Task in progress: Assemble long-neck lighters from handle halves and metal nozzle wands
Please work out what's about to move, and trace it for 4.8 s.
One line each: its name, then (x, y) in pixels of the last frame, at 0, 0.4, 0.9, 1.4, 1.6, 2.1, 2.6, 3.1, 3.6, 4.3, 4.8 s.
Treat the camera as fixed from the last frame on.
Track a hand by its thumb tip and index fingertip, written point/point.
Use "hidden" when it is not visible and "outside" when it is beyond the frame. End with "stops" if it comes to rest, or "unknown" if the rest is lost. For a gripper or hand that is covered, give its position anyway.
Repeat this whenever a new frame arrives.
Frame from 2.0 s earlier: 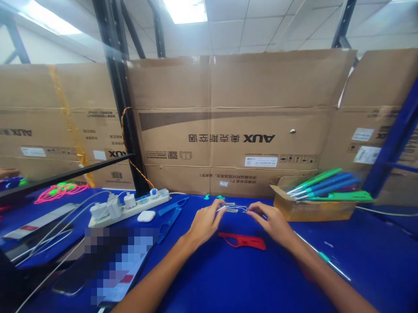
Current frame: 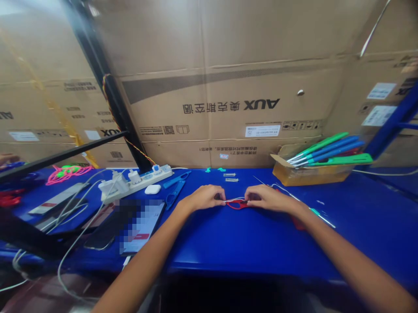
left hand: (224, 204)/(224, 202) (224, 202)/(224, 201) (228, 202)/(228, 202) stops

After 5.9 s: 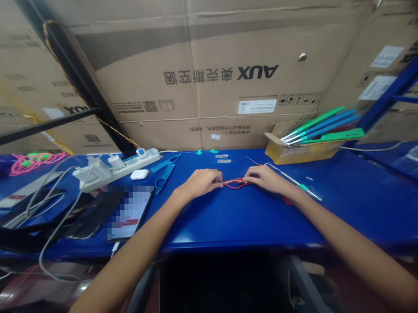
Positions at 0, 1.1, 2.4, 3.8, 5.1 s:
left hand: (222, 185)/(220, 184) (223, 185)/(221, 183) (222, 182)/(222, 183) (222, 184)/(222, 183) (225, 183)/(233, 183)
right hand: (241, 178)/(244, 183) (243, 181)/(244, 184) (247, 184)/(245, 186) (247, 184)/(245, 186) (240, 187)/(234, 183)

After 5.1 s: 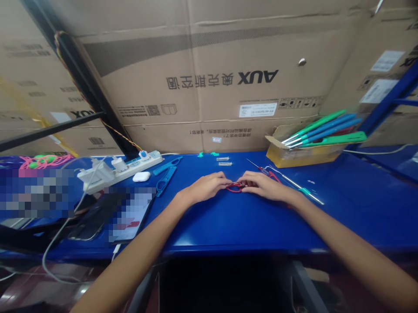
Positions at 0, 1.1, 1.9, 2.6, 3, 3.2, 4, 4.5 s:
left hand: (226, 186)/(234, 186) (226, 187)/(235, 186) (226, 187)/(234, 186) (225, 187)/(234, 186) (225, 185)/(229, 184) (222, 184)/(227, 181) (208, 159)/(207, 158) (209, 166)/(209, 167)
right hand: (241, 190)/(235, 186) (240, 189)/(233, 185) (241, 189)/(233, 185) (241, 191)/(235, 186) (240, 188)/(234, 187) (245, 179)/(239, 178) (265, 166)/(262, 171) (258, 171)/(255, 175)

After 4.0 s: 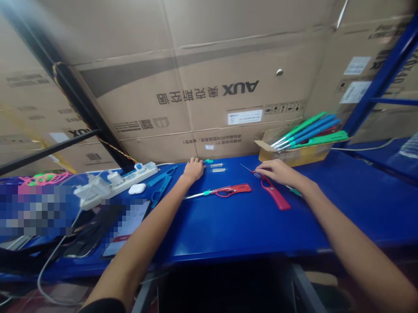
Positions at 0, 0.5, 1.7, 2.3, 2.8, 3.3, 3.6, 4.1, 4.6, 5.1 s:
metal nozzle wand with green collar and wires: (204, 193) (204, 193) (204, 193) hidden hidden (183, 199) stops
small green plastic trigger: hidden hidden (205, 162) (223, 192) (226, 192) (224, 192) (226, 192) stops
left hand: (202, 167)/(201, 165) (203, 174)/(204, 175) (206, 171)/(211, 168) (224, 191)/(220, 190) (224, 191)/(220, 191) (221, 191)/(218, 191) (225, 192)/(219, 191) (225, 190)/(219, 190) (224, 190)/(218, 191) (226, 189)/(221, 190)
right hand: (256, 170)/(255, 174) (249, 175)/(248, 179) (242, 182)/(239, 185) (235, 193)/(230, 195) (236, 191)/(232, 193) (235, 191)/(231, 193) (238, 193)/(232, 194) stops

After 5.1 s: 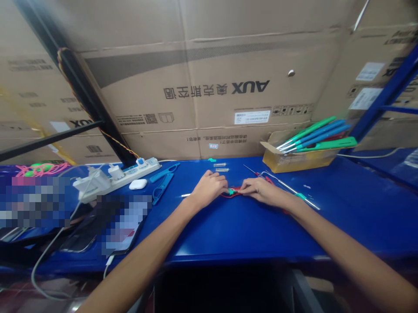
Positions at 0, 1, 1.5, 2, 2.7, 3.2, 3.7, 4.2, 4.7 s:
clear lighter fuel tank: (222, 170) (222, 170) (222, 170) (223, 169) (216, 177) (231, 179) (234, 182) (236, 183) (238, 185)
left hand: (230, 189)/(224, 190) (226, 188)/(224, 192) (220, 188)/(220, 189) (231, 181)/(229, 172) (215, 178)/(217, 178) (230, 183)/(231, 177) (235, 187)/(235, 182) (233, 185)/(235, 183) (235, 185)/(238, 184)
right hand: (242, 193)/(237, 198) (240, 194)/(236, 197) (272, 171)/(280, 179) (303, 186)/(306, 185) (282, 171)/(286, 173) (238, 181)/(239, 182) (240, 181)/(239, 182) (240, 184)/(240, 186) (243, 186)/(242, 188)

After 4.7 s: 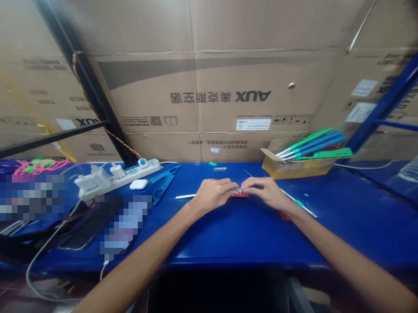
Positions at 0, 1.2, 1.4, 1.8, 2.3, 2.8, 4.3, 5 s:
metal nozzle wand with green collar and wires: (188, 197) (188, 197) (188, 197) (186, 182) (183, 177) (186, 192) (179, 226) (178, 225)
red lighter handle half: (239, 195) (239, 195) (239, 195) (233, 195) (231, 204) (230, 210) (234, 218) (234, 218)
small green plastic trigger: hidden hidden hidden (223, 192) (223, 200) (224, 210) hidden hidden
clear lighter fuel tank: (238, 190) (240, 185) (240, 185) (231, 197) (234, 200) (231, 219) (237, 226) (236, 229)
left hand: (235, 189)/(238, 188) (241, 190)/(244, 189) (231, 185)/(229, 180) (225, 192)/(221, 195) (223, 190)/(227, 190) (221, 207)/(227, 208) (226, 227)/(231, 230) (227, 229)/(230, 232)
right hand: (243, 190)/(242, 192) (238, 196)/(230, 190) (243, 194)/(238, 190) (238, 201)/(233, 202) (238, 206)/(234, 205) (233, 223)/(227, 220) (240, 229)/(232, 227) (238, 234)/(232, 229)

